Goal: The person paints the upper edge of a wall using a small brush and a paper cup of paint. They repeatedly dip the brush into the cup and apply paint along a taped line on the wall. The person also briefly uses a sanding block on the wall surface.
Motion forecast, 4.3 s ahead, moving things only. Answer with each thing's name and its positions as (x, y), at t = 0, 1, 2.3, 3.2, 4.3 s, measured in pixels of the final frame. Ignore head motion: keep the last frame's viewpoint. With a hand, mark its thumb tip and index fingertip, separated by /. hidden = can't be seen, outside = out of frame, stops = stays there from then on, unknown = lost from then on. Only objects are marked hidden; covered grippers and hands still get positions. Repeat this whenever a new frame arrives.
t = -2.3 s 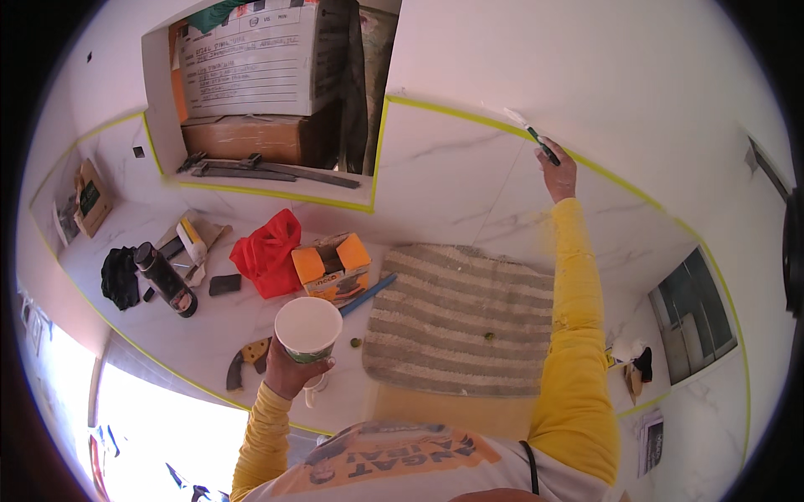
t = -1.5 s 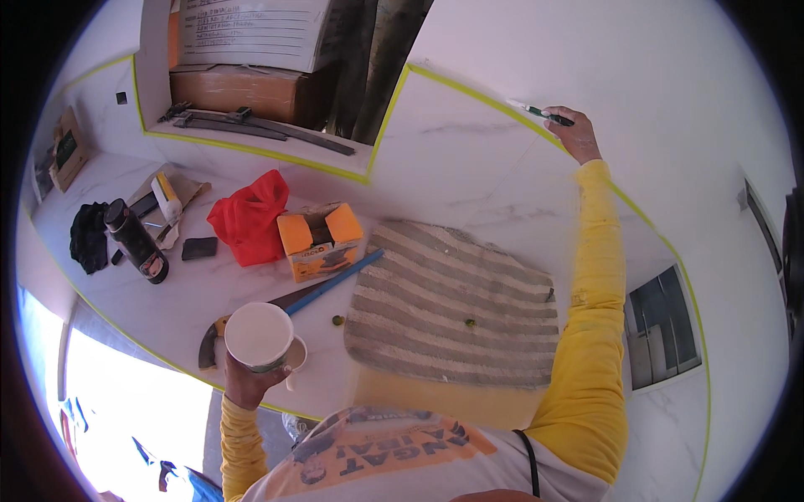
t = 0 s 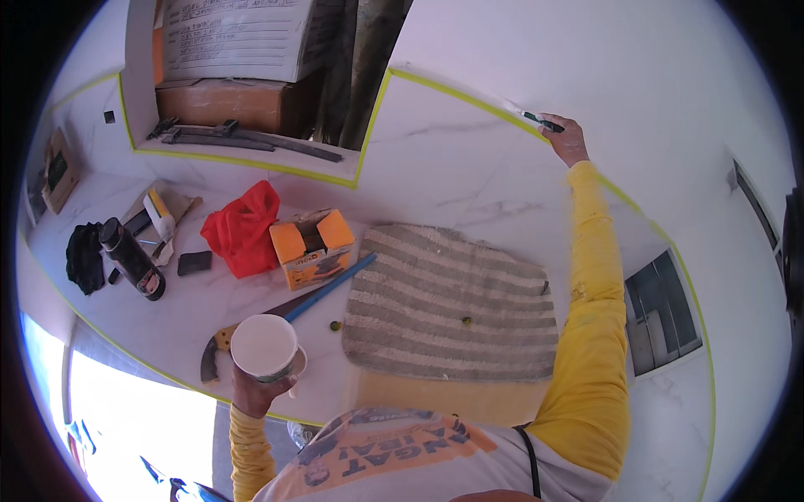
small green-handled paintbrush: (534, 118) (518, 111) (534, 107) (597, 142) (588, 138)
left hand: (297, 379)/(260, 339) (299, 381)/(266, 338) (290, 381)/(263, 341) (299, 391)/(274, 357) (316, 392)/(278, 342)
right hand: (539, 126)/(540, 115) (519, 112)/(522, 105) (545, 112)/(541, 103) (603, 133)/(602, 141) (595, 130)/(589, 138)

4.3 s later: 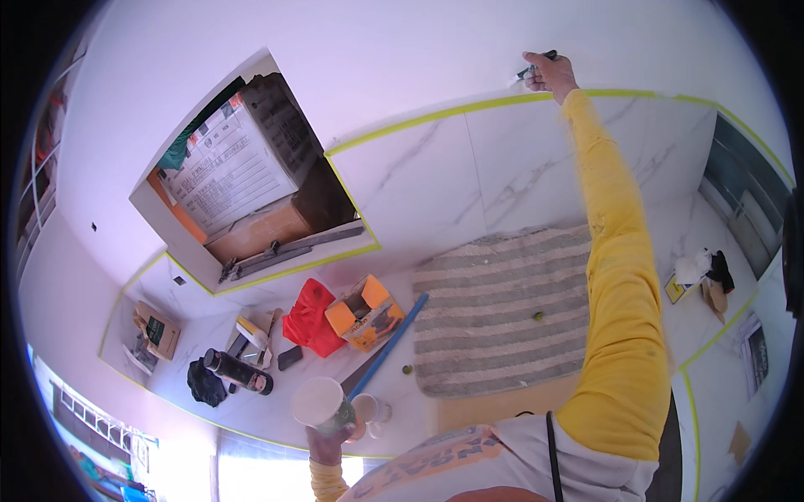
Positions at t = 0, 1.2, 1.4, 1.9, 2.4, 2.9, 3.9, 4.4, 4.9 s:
small green-handled paintbrush: (529, 70) (325, 340) (295, 405) (274, 428) (329, 399) (370, 334) (270, 248) (347, 159) (444, 118)
green paper cup of paint: (322, 407) (336, 393) (329, 399) (321, 409) (316, 408) (317, 364) (270, 230) (298, 258) (262, 331)
left hand: (355, 428)/(329, 397) (363, 418)/(317, 388) (355, 423)/(307, 390) (340, 433)/(300, 395) (342, 435)/(300, 396) (335, 395)/(305, 353) (284, 256)/(278, 231) (307, 282)/(302, 257) (279, 350)/(265, 326)
right hand: (526, 58)/(531, 69) (344, 318)/(335, 313) (295, 405)/(302, 389) (274, 429)/(276, 419) (342, 392)/(338, 381) (398, 321)/(387, 331) (302, 292)/(291, 279) (364, 178)/(351, 168) (450, 136)/(445, 120)

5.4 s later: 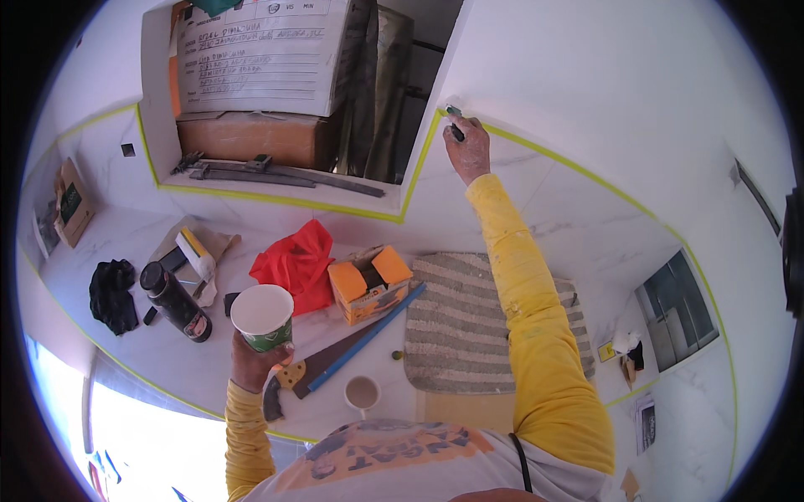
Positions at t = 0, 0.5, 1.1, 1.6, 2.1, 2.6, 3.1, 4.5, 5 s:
small green-handled paintbrush: (454, 118) (513, 118) (491, 99) (446, 89) (440, 85) (522, 105) (489, 108) (571, 149) (528, 128)
green paper cup of paint: (263, 319) (254, 336) (251, 342) (254, 343) (254, 345) (248, 352) (249, 354) (239, 361) (242, 347)
left hand: (289, 350)/(265, 313) (280, 365)/(251, 329) (280, 367)/(248, 336) (282, 371)/(251, 341) (282, 374)/(253, 342) (278, 379)/(250, 349) (278, 381)/(253, 351) (268, 385)/(246, 357) (274, 375)/(246, 339)
right hand: (454, 131)/(455, 119) (527, 125)/(523, 119) (496, 103)/(492, 97) (448, 91)/(446, 85) (450, 83)/(448, 81) (511, 109)/(511, 104) (494, 107)/(491, 103) (567, 150)/(562, 145) (536, 133)/(532, 128)

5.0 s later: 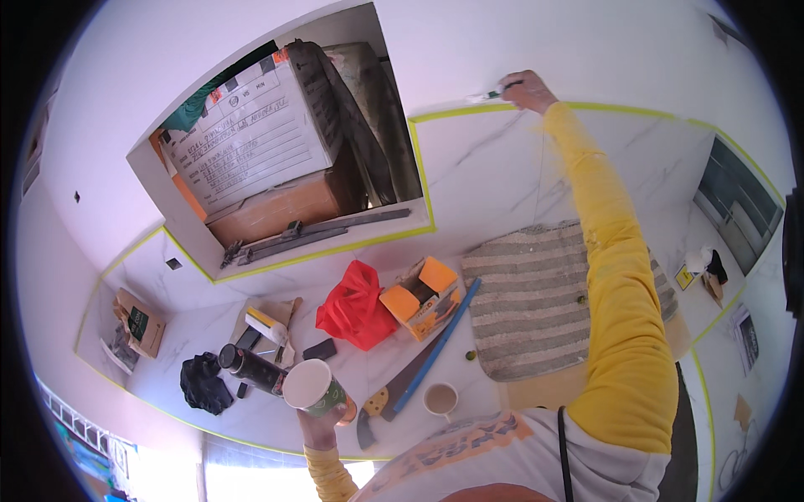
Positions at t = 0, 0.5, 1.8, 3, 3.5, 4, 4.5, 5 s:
small green-handled paintbrush: (495, 93) (432, 101) (532, 93) (546, 96) (425, 122) (632, 116) (568, 305) (481, 338)
green paper cup of paint: (313, 389) (310, 388) (300, 404) (314, 391) (339, 360) (348, 369) (424, 368) (393, 463)
left hand: (345, 406)/(317, 382) (342, 407)/(315, 381) (329, 420)/(305, 396) (347, 411)/(317, 381) (371, 388)/(341, 353) (381, 383)/(360, 352) (448, 401)/(424, 359) (433, 474)/(377, 453)
right hand: (504, 94)/(500, 90) (435, 105)/(429, 104) (521, 92)/(523, 91) (557, 103)/(553, 93) (432, 122)/(431, 117) (644, 131)/(642, 125) (596, 301)/(584, 302) (514, 321)/(502, 332)

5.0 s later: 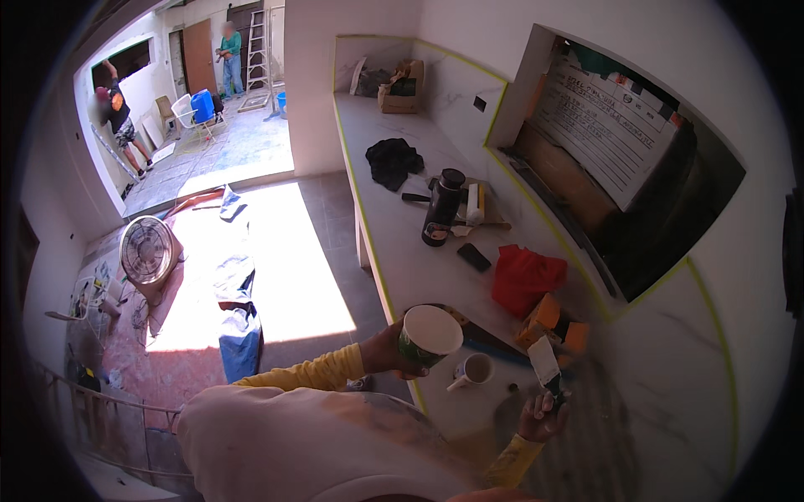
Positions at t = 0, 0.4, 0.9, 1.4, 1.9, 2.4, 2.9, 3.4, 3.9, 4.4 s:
small green-handled paintbrush: (551, 383) (465, 329) (296, 214) (264, 169) (294, 144) (313, 114) (339, 104) (343, 77) (336, 75) (358, 76)
green paper cup of paint: (428, 336) (351, 299) (249, 262) (231, 230) (253, 173) (279, 122) (307, 114) (328, 102) (340, 99) (357, 100)
left hand: (425, 373)/(432, 321) (351, 331)/(358, 283) (256, 287)/(253, 253) (243, 248)/(243, 225) (262, 184)/(263, 169) (279, 133)/(278, 118) (307, 121)/(306, 111) (324, 107)/(328, 100) (335, 106)/(342, 95) (352, 106)/(359, 95)
right hand: (569, 406)/(562, 398) (494, 365)/(484, 341) (325, 221)/(312, 210) (292, 163)/(280, 160) (314, 139)/(304, 137) (328, 117)/(325, 114) (357, 101)/(349, 105) (348, 72)/(350, 74) (334, 74)/(337, 76) (361, 72)/(363, 75)

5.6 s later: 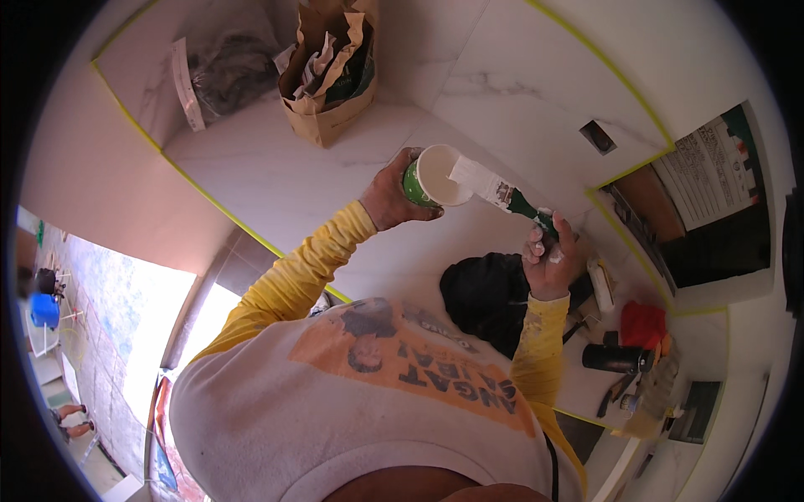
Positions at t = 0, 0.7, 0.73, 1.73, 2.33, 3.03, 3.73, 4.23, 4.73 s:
small green-handled paintbrush: (513, 201) (654, 134) (665, 130) (612, 56) (642, 56) (678, 123) (579, 28) (557, 12) (519, 108)
green paper cup of paint: (438, 177) (471, 146) (461, 149) (329, 164) (326, 169) (331, 173) (302, 184) (301, 188) (346, 213)
left hand: (440, 215)/(430, 155) (477, 191)/(461, 129) (469, 193)/(454, 130) (348, 196)/(330, 156) (344, 199)/(328, 167) (350, 205)/(334, 171) (325, 208)/(305, 180) (322, 213)/(303, 184) (362, 240)/(340, 201)
right hand: (562, 217)/(547, 217) (656, 190)/(645, 170) (679, 184)/(668, 164) (606, 51)/(609, 50) (653, 60)/(653, 56) (687, 122)/(686, 122) (582, 34)/(587, 39) (563, 21)/(558, 22) (505, 79)/(511, 71)

